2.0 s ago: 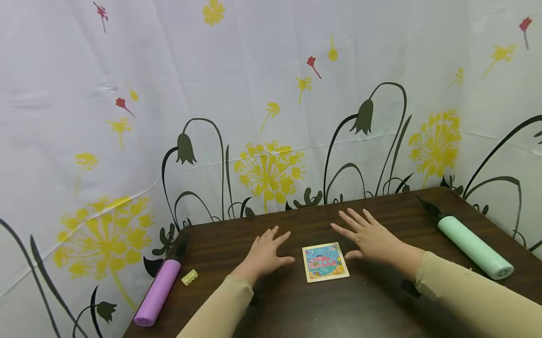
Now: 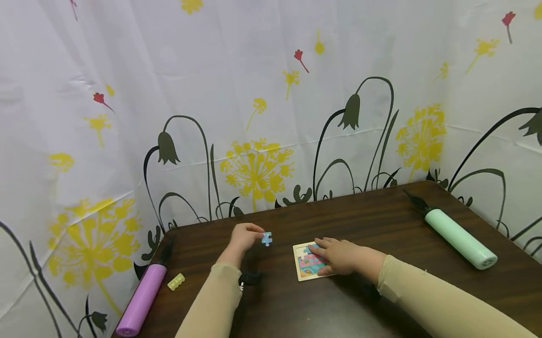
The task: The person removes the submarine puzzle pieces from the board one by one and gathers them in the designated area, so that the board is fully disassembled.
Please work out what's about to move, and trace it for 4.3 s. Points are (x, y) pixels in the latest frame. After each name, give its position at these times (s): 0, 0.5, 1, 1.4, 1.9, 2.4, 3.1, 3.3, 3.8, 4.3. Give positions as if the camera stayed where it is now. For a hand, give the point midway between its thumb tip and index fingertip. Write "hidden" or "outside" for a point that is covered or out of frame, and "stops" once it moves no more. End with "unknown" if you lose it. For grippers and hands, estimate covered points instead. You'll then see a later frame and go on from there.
blue corner puzzle piece with a purple patch: (267, 238) (221, 258) stops
blue edge puzzle piece: (314, 250) (314, 250) (314, 250) (314, 250) (314, 250) (314, 250) (314, 248) (308, 242) (264, 236) (243, 255)
left hand: (253, 233) (209, 251) (215, 246) (269, 239) (294, 250) (296, 251) (295, 248) (290, 241) (247, 237) (226, 251)

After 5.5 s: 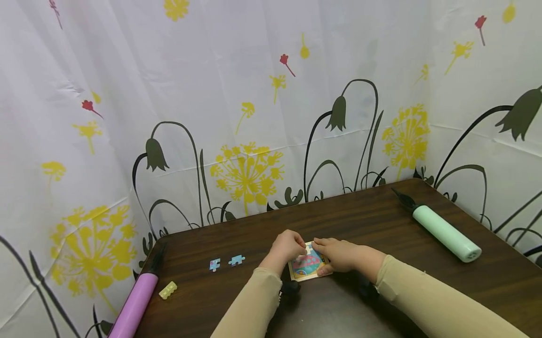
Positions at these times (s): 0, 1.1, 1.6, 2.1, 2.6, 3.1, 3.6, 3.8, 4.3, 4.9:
light blue corner puzzle piece: hidden (317, 249) (317, 249) (316, 248) (310, 244) (267, 243) (262, 254) stops
left hand: (293, 250) (302, 252) (301, 250) (301, 249) (295, 243) (254, 243) (247, 253) (250, 251) (281, 260) (282, 262)

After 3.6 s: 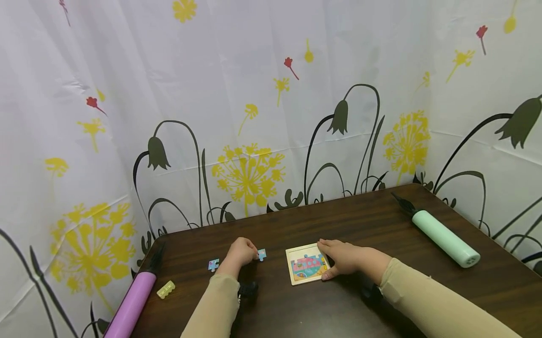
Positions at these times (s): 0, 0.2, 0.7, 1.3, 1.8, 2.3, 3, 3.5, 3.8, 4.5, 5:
pale pink edge puzzle piece: (296, 266) (296, 266) (296, 266) (298, 265) (297, 265) (298, 263) (292, 254) (228, 266) (213, 284) stops
left hand: (247, 254) (250, 252) (281, 261) (282, 263) (282, 263) (281, 262) (274, 250) (214, 260) (199, 276) (227, 260) (284, 258)

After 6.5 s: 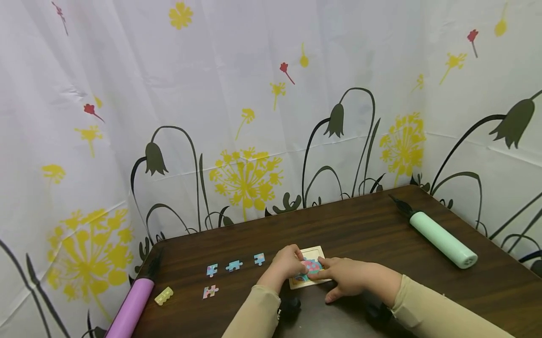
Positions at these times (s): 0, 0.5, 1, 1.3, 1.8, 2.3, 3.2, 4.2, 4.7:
pink center puzzle piece: (307, 265) (308, 264) (302, 259) (277, 254) (235, 279) (233, 285) stops
left hand: (293, 264) (292, 262) (286, 252) (261, 249) (221, 270) (219, 278) (280, 260) (303, 262) (302, 259)

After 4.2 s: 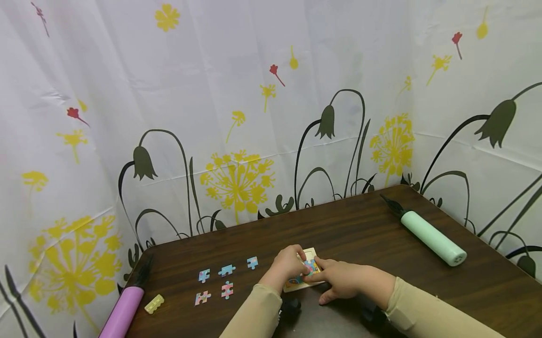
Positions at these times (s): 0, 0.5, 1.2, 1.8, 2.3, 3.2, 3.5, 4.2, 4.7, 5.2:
pink, blue and yellow puzzle piece: (310, 266) (309, 264) (283, 257) (251, 281) (253, 285) hidden hidden hidden (252, 285) (252, 285)
orange and blue corner puzzle piece: (291, 281) (291, 281) (291, 281) (291, 281) (291, 281) (291, 281) (291, 279) (276, 274) (226, 282) (198, 321)
left hand: (296, 264) (295, 262) (266, 252) (236, 274) (238, 278) (277, 280) (276, 279) (261, 269) (213, 277) (185, 312)

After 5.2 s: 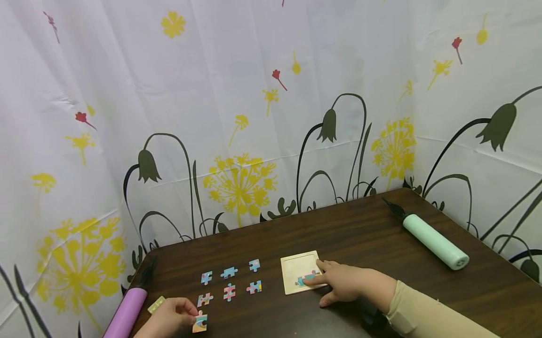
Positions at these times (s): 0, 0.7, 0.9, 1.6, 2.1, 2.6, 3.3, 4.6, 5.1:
teal edge puzzle piece: (302, 281) (302, 281) (302, 281) (302, 281) (302, 281) (307, 280) (306, 279) (225, 310) (230, 317)
left hand: (187, 313) (185, 318) (200, 300) (283, 279) (289, 279) (289, 280) (289, 278) (211, 302) (216, 310)

